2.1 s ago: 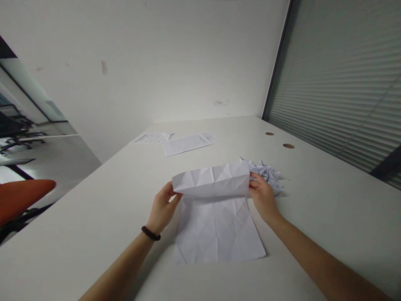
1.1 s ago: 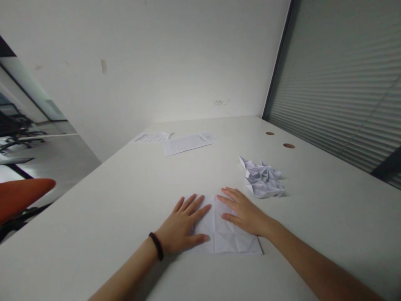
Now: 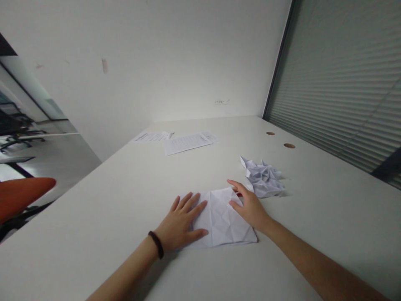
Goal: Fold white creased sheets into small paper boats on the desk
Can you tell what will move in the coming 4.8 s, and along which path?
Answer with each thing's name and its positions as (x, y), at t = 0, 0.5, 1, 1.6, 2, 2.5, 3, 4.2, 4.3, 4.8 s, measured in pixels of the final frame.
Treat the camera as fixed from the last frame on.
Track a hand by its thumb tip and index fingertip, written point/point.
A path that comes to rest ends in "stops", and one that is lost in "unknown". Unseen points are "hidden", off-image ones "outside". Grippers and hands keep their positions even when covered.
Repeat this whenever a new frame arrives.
white creased paper sheet: (212, 218) (212, 219) (214, 217) (213, 214) (212, 213) (212, 213) (212, 212) (207, 191) (212, 186) (250, 181)
left hand: (207, 233)/(206, 203) (202, 222)/(200, 192) (201, 213)/(203, 189) (208, 238)/(213, 209) (199, 211)/(204, 213) (196, 207)/(200, 203) (194, 207)/(198, 200) (190, 195)/(190, 185) (191, 196)/(191, 185) (195, 201)/(198, 189)
right hand: (232, 201)/(227, 181) (235, 211)/(224, 213) (235, 211)/(224, 214) (227, 242)/(216, 208) (229, 207)/(225, 207) (228, 206)/(224, 206) (230, 204)/(223, 199) (231, 190)/(233, 181) (230, 190)/(229, 187) (247, 185)/(247, 182)

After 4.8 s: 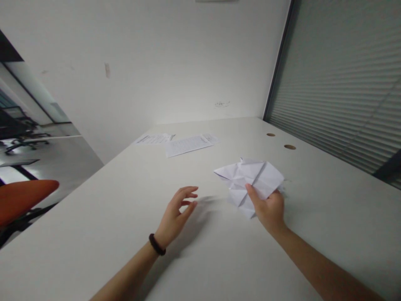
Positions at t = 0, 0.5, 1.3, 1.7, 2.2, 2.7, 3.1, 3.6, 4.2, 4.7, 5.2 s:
white creased paper sheet: (251, 182) (216, 218) (217, 199) (218, 201) (217, 200) (214, 207) (220, 213) (216, 217) (216, 220) (215, 218) (212, 218)
left hand: (196, 202)/(199, 190) (209, 226)/(214, 206) (193, 212)/(205, 208) (195, 207)/(201, 204) (198, 216)/(203, 203) (197, 209)/(203, 195) (203, 213)/(203, 187) (195, 219)/(213, 211) (212, 229)/(217, 211) (212, 227)/(214, 201) (210, 230)/(204, 190)
right hand: (247, 186)/(247, 183) (230, 221)/(215, 216) (242, 209)/(227, 206) (235, 199)/(228, 195) (230, 210)/(225, 199) (227, 210)/(222, 198) (235, 201)/(223, 193) (236, 221)/(214, 209) (227, 232)/(220, 224) (219, 224)/(215, 201) (222, 223)/(216, 194)

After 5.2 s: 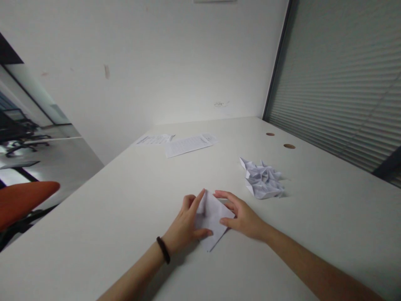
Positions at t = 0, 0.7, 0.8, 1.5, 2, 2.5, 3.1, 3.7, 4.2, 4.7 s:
white creased paper sheet: (212, 218) (209, 206) (211, 204) (215, 210) (218, 214) (217, 212) (218, 228) (218, 238) (210, 202) (217, 205)
left hand: (210, 231)/(204, 191) (201, 205)/(188, 180) (201, 206)/(190, 180) (208, 228)/(213, 220) (217, 248)/(224, 229) (214, 235)/(219, 213) (204, 216)/(210, 200) (207, 222)/(211, 201) (196, 199)/(194, 201) (206, 212)/(207, 201)
right hand: (221, 223)/(215, 194) (217, 219)/(214, 206) (221, 210)/(220, 201) (220, 220)/(212, 211) (220, 226)/(215, 218) (223, 228)/(218, 220) (225, 210)/(216, 204) (222, 228)/(217, 213) (225, 204)/(226, 187) (227, 206)/(222, 202)

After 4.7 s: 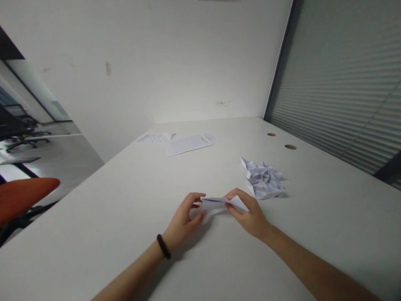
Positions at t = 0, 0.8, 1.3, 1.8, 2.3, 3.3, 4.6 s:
white creased paper sheet: (217, 204) (217, 214) (218, 219) (216, 210) (216, 216) (217, 223) (217, 221)
left hand: (206, 210)/(207, 200) (202, 212)/(209, 209) (212, 237)/(217, 223) (205, 213)/(208, 213) (213, 227)/(216, 208) (208, 218)/(216, 195) (206, 215)/(221, 209)
right hand: (227, 206)/(223, 201) (228, 209)/(219, 209) (226, 230)/(217, 224) (227, 210)/(218, 196) (218, 226)/(214, 207) (221, 209)/(218, 207) (233, 212)/(220, 213)

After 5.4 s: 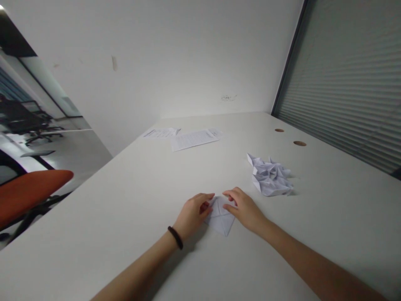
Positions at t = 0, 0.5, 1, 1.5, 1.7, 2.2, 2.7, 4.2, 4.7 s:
white creased paper sheet: (221, 215) (222, 224) (222, 200) (222, 206) (220, 203) (223, 211) (220, 209) (219, 212) (221, 214)
left hand: (210, 208)/(217, 198) (217, 214)/(223, 199) (215, 201)/(212, 201) (218, 217)/(222, 216) (216, 212)/(219, 213) (218, 214)/(224, 204) (217, 217)/(222, 201) (214, 205)/(219, 199) (213, 216)/(219, 197)
right hand: (224, 206)/(221, 199) (221, 215)/(220, 204) (224, 203)/(227, 201) (230, 212)/(223, 212) (227, 210)/(222, 204) (223, 214)/(218, 201) (222, 219)/(215, 203) (223, 206)/(220, 201) (222, 209)/(218, 202)

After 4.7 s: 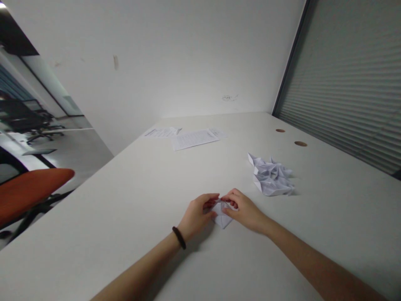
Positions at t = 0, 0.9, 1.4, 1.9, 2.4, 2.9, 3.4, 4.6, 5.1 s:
white creased paper sheet: (222, 214) (223, 203) (225, 212) (224, 211) (223, 210) (225, 207) (224, 208) (223, 201) (239, 180)
left hand: (215, 216)/(220, 197) (219, 203)/(219, 197) (222, 216)/(223, 217) (223, 218)/(223, 222) (218, 215)/(223, 203) (220, 214)/(228, 203) (220, 213)/(227, 206) (203, 197)/(204, 200) (205, 199)/(207, 190)
right hand: (224, 209)/(219, 202) (222, 209)/(223, 206) (228, 217)/(222, 215) (229, 216)/(226, 216) (226, 210)/(223, 206) (226, 217)/(223, 207) (224, 215)/(222, 207) (242, 198)/(244, 202) (249, 186)/(248, 190)

